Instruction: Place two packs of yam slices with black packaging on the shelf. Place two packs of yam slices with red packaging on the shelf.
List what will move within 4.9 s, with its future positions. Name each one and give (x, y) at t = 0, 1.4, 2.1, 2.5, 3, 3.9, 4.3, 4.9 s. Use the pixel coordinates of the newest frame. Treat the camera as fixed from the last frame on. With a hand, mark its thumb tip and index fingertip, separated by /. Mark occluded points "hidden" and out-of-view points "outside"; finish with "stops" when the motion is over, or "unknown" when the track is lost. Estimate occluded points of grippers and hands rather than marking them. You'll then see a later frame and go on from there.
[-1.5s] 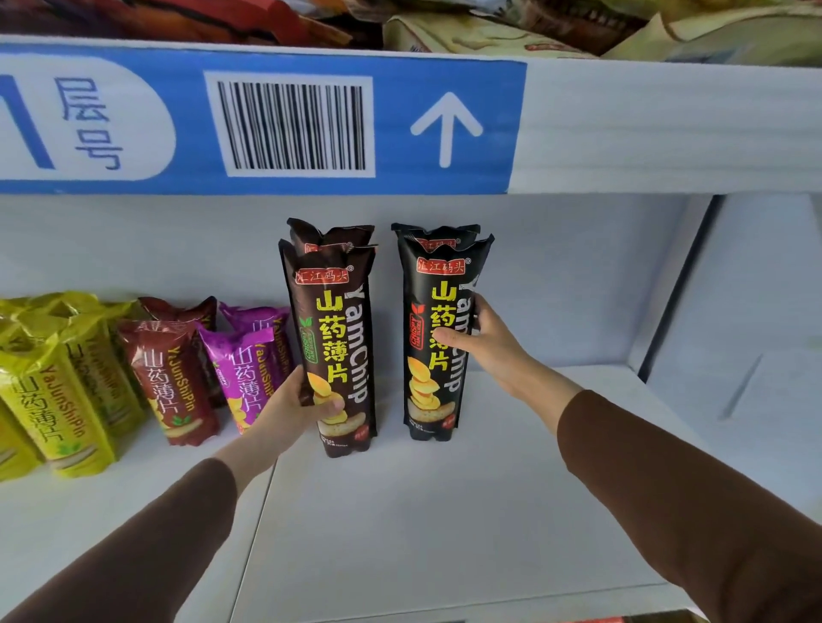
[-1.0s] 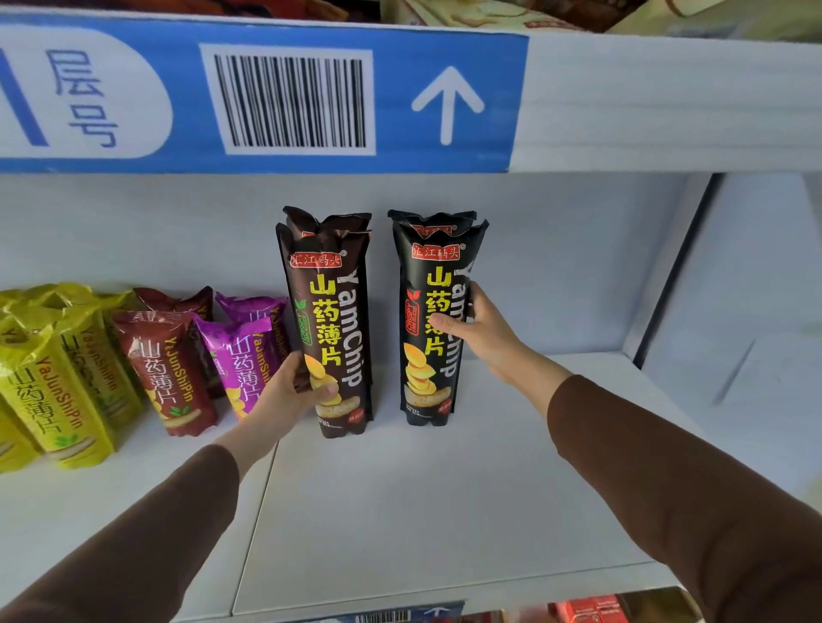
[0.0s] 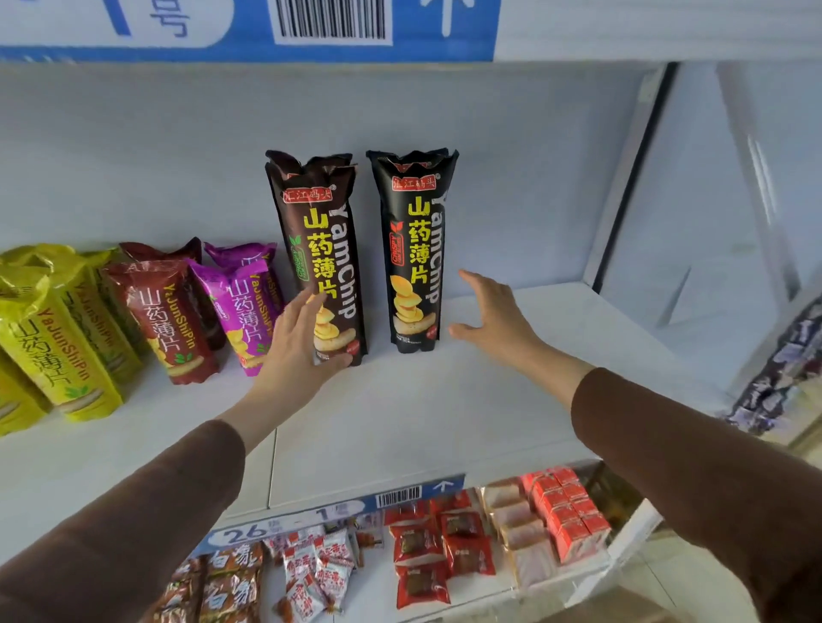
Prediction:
left hand: (348, 356)/(322, 296) outside outside outside outside outside outside outside
right hand: (449, 325)/(465, 271) outside outside outside outside outside outside outside

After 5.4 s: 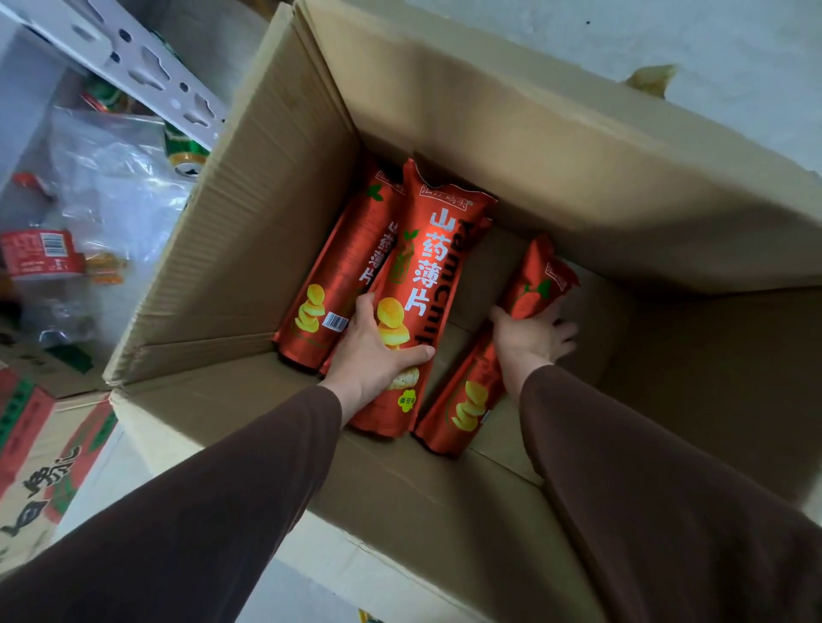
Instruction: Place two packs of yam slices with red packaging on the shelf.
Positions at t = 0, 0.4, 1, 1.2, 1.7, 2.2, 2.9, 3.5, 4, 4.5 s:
red yam chip pack: (496, 349) (535, 384) (530, 368) (520, 345) hidden hidden hidden hidden hidden hidden
left hand: (435, 351)/(382, 295) (437, 355)/(381, 297) (427, 364)/(386, 322) (419, 376)/(388, 331) unknown
right hand: (493, 308)/(564, 301) (559, 341)/(629, 313) (526, 311)/(557, 315) (505, 293)/(536, 276) unknown

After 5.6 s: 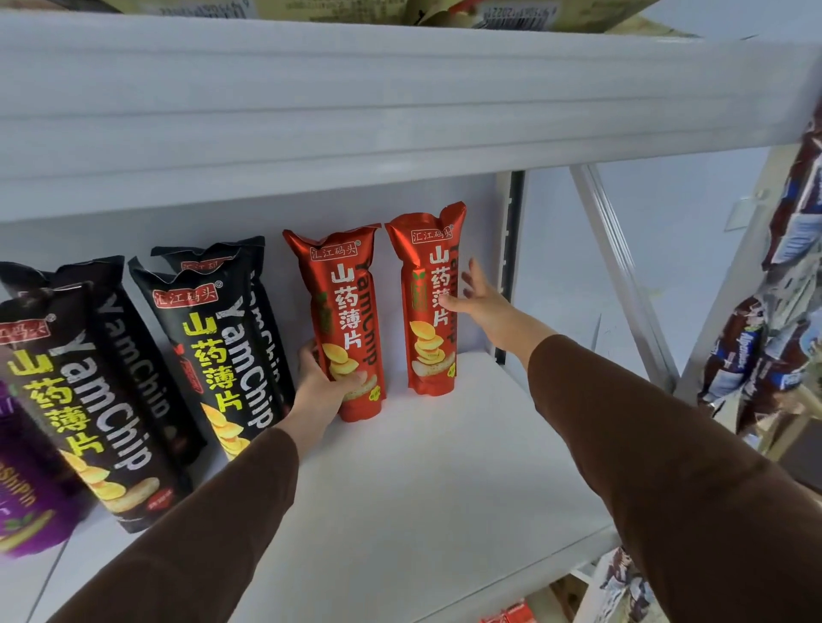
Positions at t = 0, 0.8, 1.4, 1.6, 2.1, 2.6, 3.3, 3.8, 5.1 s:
red yam chip pack: (344, 324) (355, 356) stops
red yam chip pack: (430, 302) (431, 330) stops
left hand: (367, 376)/(324, 344) (378, 585)/(361, 486) outside outside outside outside outside outside outside
right hand: (429, 296)/(465, 262) (462, 584)/(474, 495) outside outside outside outside outside outside outside

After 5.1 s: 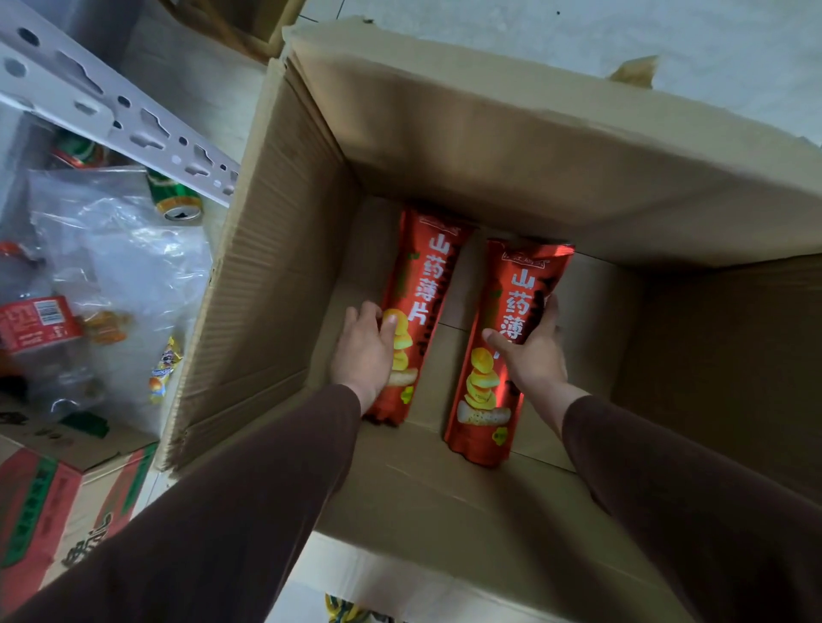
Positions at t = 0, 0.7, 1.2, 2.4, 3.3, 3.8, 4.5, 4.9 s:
red yam chip pack: (414, 315) (415, 326) (231, 284) hidden hidden hidden hidden hidden
red yam chip pack: (503, 349) (493, 343) (590, 311) hidden hidden hidden hidden hidden
left hand: (396, 316)/(378, 312) (425, 374)/(399, 337) (318, 456)/(237, 317) unknown
right hand: (483, 329)/(542, 291) (489, 296)/(501, 290) (512, 208)/(568, 101) unknown

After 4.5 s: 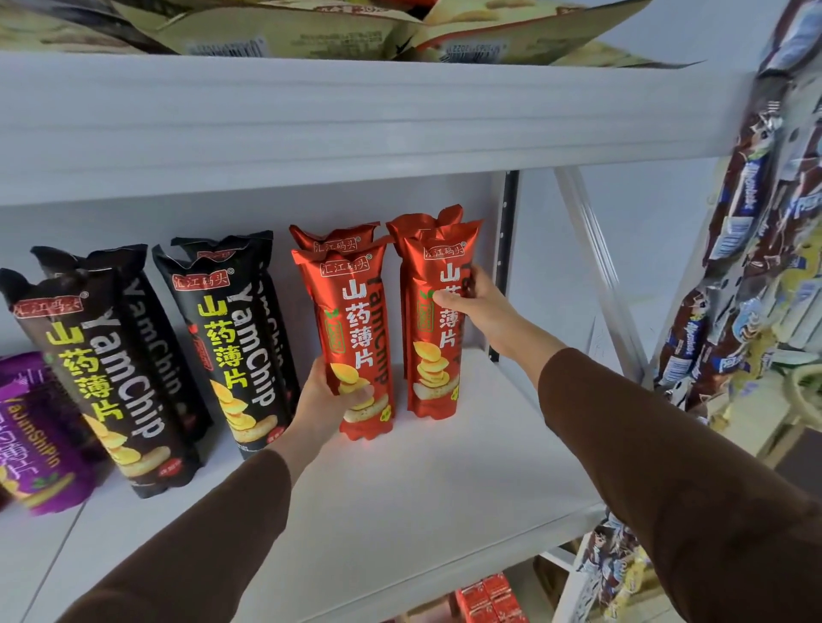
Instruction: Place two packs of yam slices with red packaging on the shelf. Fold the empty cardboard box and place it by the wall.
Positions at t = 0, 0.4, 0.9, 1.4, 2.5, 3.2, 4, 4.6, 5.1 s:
left hand: (376, 390)/(343, 358) (377, 397)/(339, 361) (360, 436)/(318, 377) outside/(341, 520) outside outside outside outside outside
right hand: (428, 291)/(445, 271) (432, 304)/(454, 280) (432, 406)/(461, 360) outside/(463, 562) outside outside outside outside outside

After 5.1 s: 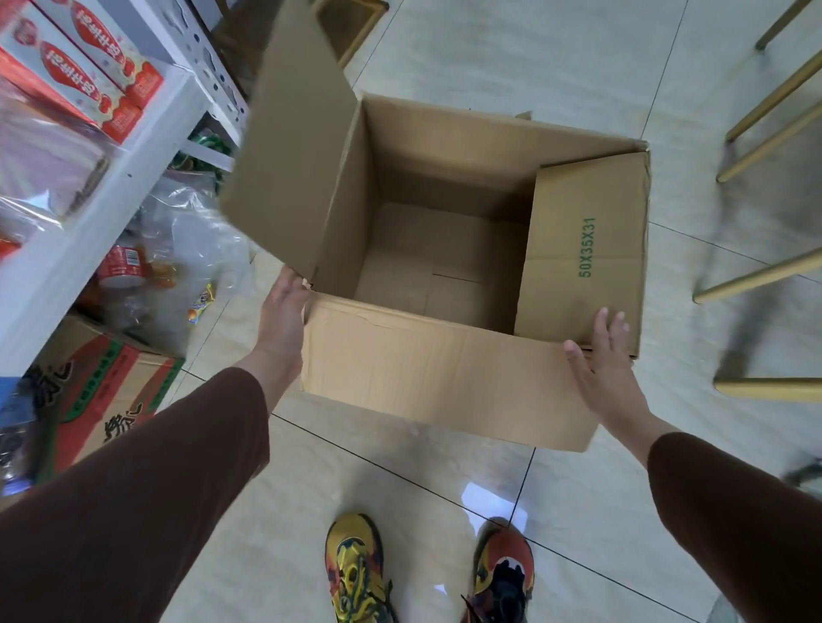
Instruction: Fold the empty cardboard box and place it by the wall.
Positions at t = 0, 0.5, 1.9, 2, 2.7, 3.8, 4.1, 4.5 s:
cardboard box: (456, 263) (475, 279) (481, 218) (479, 222) (490, 199) (475, 230) (487, 211) outside
left hand: (312, 299)/(317, 265) (324, 281)/(330, 291) (433, 255)/(392, 243) (429, 259)/(394, 243) (429, 250)/(395, 241) (379, 210)/(351, 166) (370, 198)/(334, 158) outside
right hand: (565, 343)/(601, 312) (619, 333)/(618, 331) (662, 121)/(670, 134) (654, 107)/(665, 122) (729, 55)/(663, 94) (594, 247)/(633, 203) (621, 202)/(653, 156) outside

